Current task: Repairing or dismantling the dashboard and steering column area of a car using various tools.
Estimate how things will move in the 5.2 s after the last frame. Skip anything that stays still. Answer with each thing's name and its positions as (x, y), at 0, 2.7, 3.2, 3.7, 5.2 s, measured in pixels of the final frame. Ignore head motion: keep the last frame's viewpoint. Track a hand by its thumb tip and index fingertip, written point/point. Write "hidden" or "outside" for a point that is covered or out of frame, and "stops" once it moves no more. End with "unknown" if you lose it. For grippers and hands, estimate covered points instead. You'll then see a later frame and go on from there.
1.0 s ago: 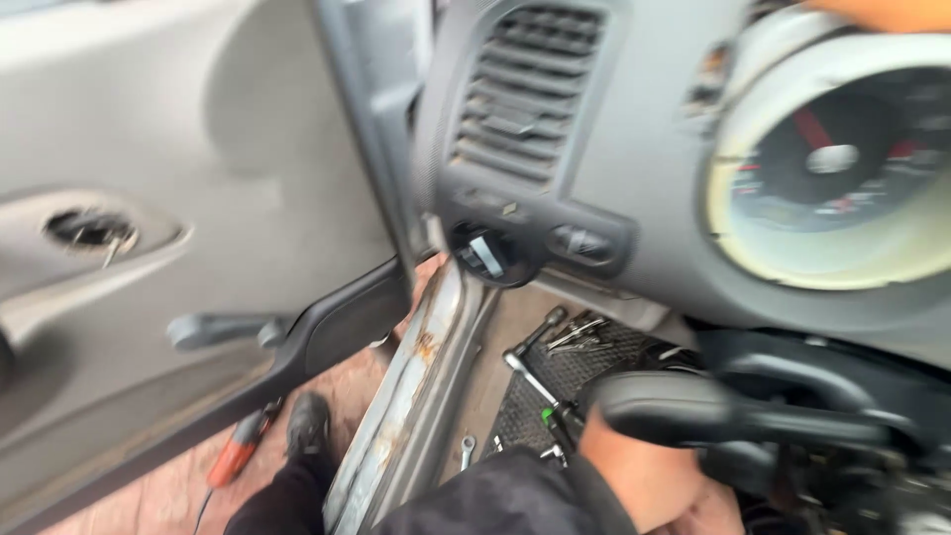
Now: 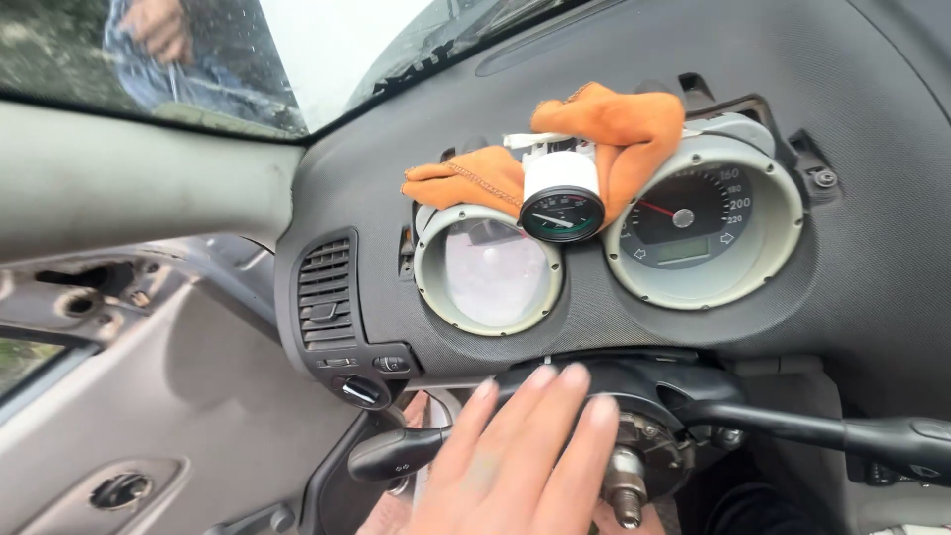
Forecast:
left hand: (597, 533)/(596, 452) (704, 491)/(657, 359) (705, 504)/(664, 363) (720, 525)/(684, 367) outside/(742, 380)

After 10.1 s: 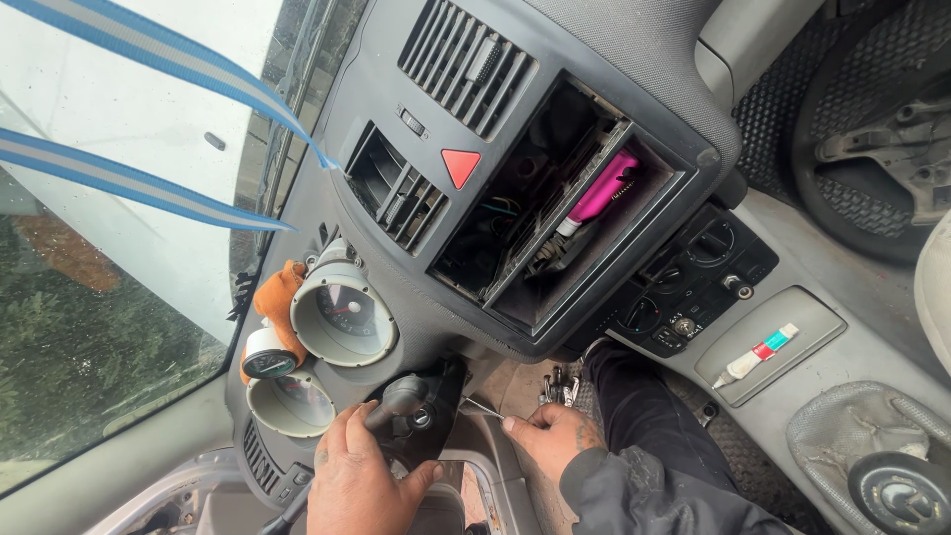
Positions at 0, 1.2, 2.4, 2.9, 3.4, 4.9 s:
green and black screwdriver: (504, 418) (497, 412) (489, 407) (513, 431) (524, 432) (537, 436)
left hand: (435, 475)/(363, 396) (433, 479)/(361, 399) (427, 477)/(357, 401) (481, 519)/(461, 488) (523, 431)/(527, 421) (427, 517)/(369, 471)
right hand: (507, 423)/(530, 435) (499, 413)/(515, 425) (485, 405)/(518, 428) (497, 396)/(506, 413) (544, 403)/(532, 414) (550, 429)/(538, 454)

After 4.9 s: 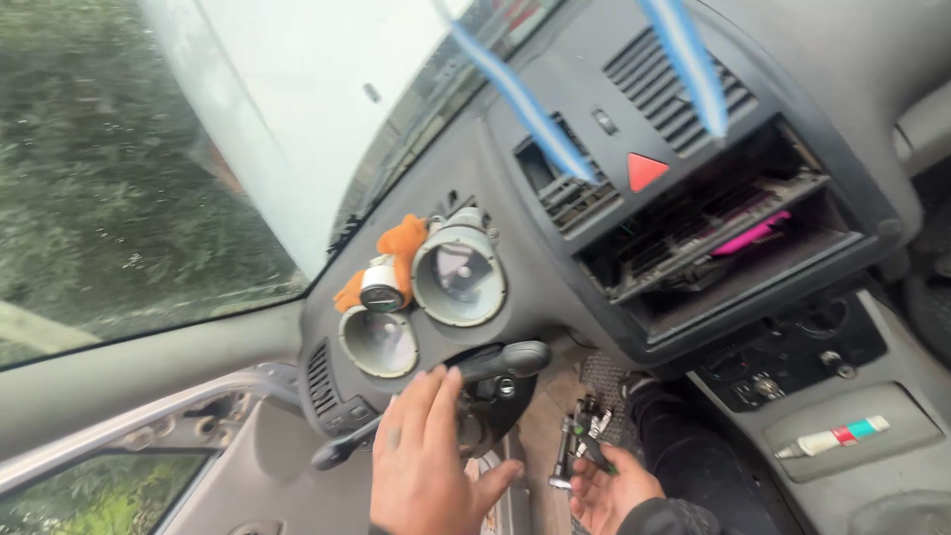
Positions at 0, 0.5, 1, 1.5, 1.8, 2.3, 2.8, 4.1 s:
green and black screwdriver: (590, 446) (586, 450) (582, 444) (575, 439) (578, 435) (578, 436) (590, 425) (570, 413)
left hand: (518, 471)/(476, 411) (495, 448)/(453, 360) (494, 446)/(450, 363) (493, 444)/(448, 362) (491, 443)/(447, 362) stops
right hand: (604, 444)/(586, 463) (602, 453)/(585, 464) (602, 440)/(585, 470) (598, 439)/(581, 472) (601, 440)/(584, 465) (600, 439)/(589, 458) (581, 430)/(583, 431) (555, 405)/(568, 428)

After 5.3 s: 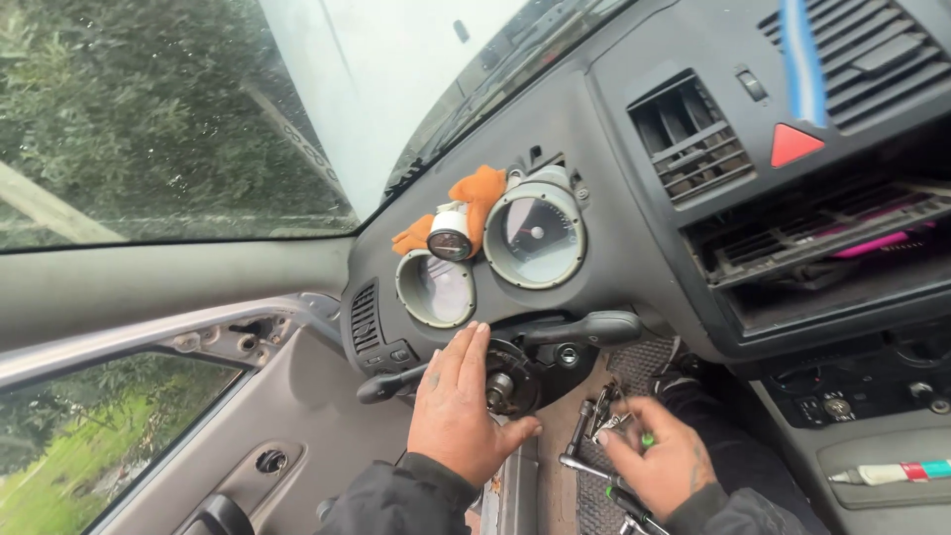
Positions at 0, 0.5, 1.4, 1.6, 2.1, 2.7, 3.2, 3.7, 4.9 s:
green and black screwdriver: (633, 428) (592, 386) (610, 443) (620, 440) (602, 444) (598, 443) (581, 410) (582, 409) (593, 422)
left hand: (533, 431)/(479, 323) (529, 430)/(484, 314) (530, 429)/(505, 323) (530, 429)/(509, 324) (555, 404)/(515, 329) (550, 368)/(537, 331) (553, 368)/(546, 331) (564, 402)/(549, 328) (553, 396)/(506, 335)
right hand: (598, 443)/(612, 425) (554, 408)/(575, 328) (594, 432)/(592, 395) (603, 425)/(602, 387) (573, 444)/(563, 428) (567, 443)/(557, 432) (553, 403)/(551, 420) (556, 400)/(555, 420) (560, 419)/(557, 423)

